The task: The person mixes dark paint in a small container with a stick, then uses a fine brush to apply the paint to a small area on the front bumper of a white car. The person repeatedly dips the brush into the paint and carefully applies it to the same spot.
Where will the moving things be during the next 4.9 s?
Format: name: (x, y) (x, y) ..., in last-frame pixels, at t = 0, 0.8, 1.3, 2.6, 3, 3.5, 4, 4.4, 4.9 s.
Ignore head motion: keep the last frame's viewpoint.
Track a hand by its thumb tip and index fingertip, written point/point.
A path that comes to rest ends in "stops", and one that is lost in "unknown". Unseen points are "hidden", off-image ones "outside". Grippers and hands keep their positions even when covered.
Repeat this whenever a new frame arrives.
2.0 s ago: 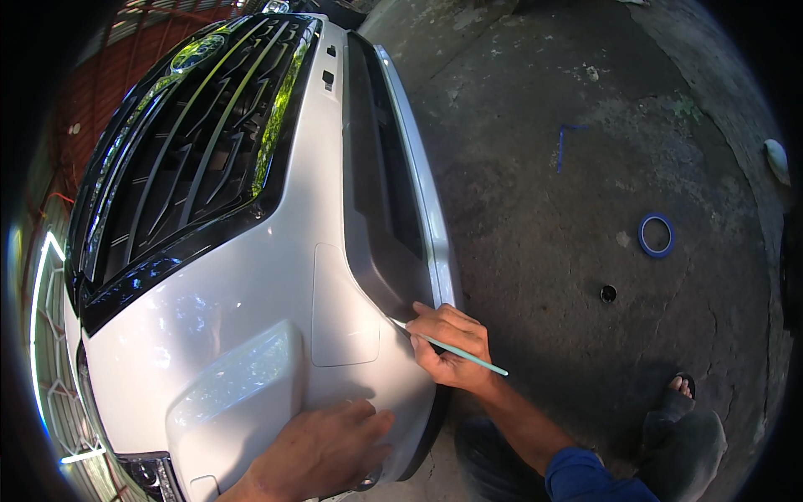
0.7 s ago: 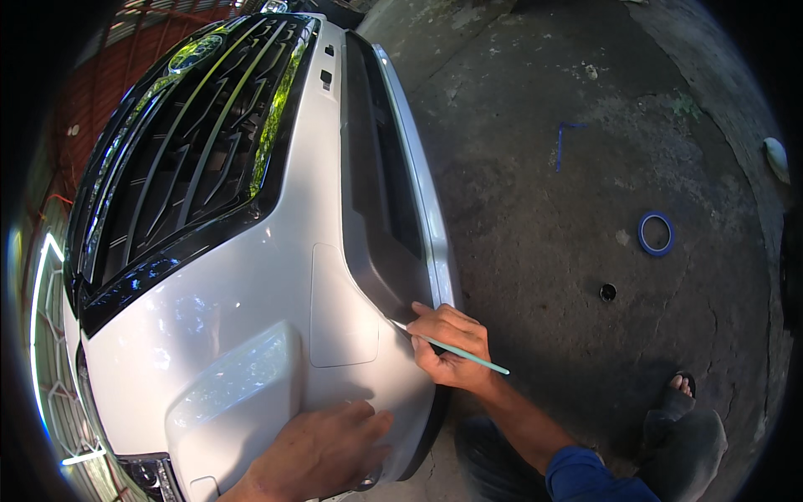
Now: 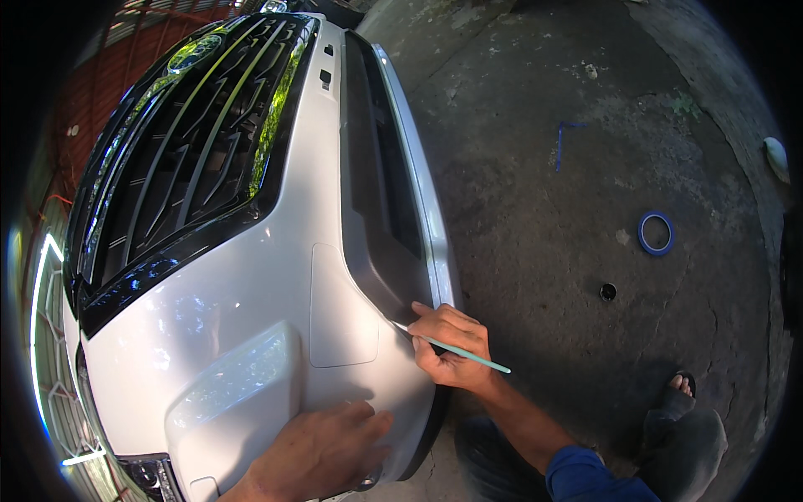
left hand: (392, 453)/(384, 422) (379, 458)/(377, 423) (370, 458)/(371, 423) (393, 448)/(385, 424) stops
right hand: (420, 335)/(413, 329) (426, 344)/(419, 338) (423, 346)/(423, 341) (430, 346)/(430, 337) (428, 342)/(423, 332) stops

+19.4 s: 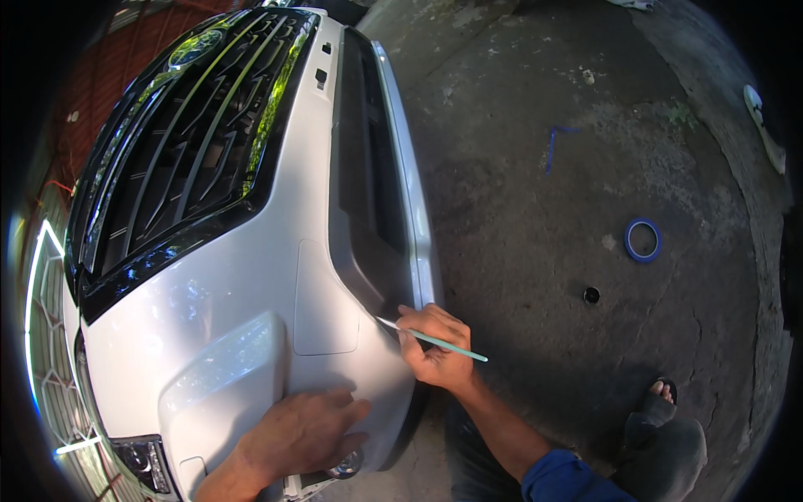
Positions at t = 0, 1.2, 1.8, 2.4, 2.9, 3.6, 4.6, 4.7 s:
fine paintbrush with mint-green handle: (432, 339) (414, 329) (414, 329) (415, 330) (416, 328) (415, 326) (417, 333) (417, 333)
right hand: (406, 330)/(402, 323) (383, 315)/(381, 307) (383, 315)/(381, 307) (385, 315)/(382, 309) (388, 317)/(383, 309) (386, 316)/(383, 306) (388, 321)/(385, 314) (389, 321)/(385, 314)

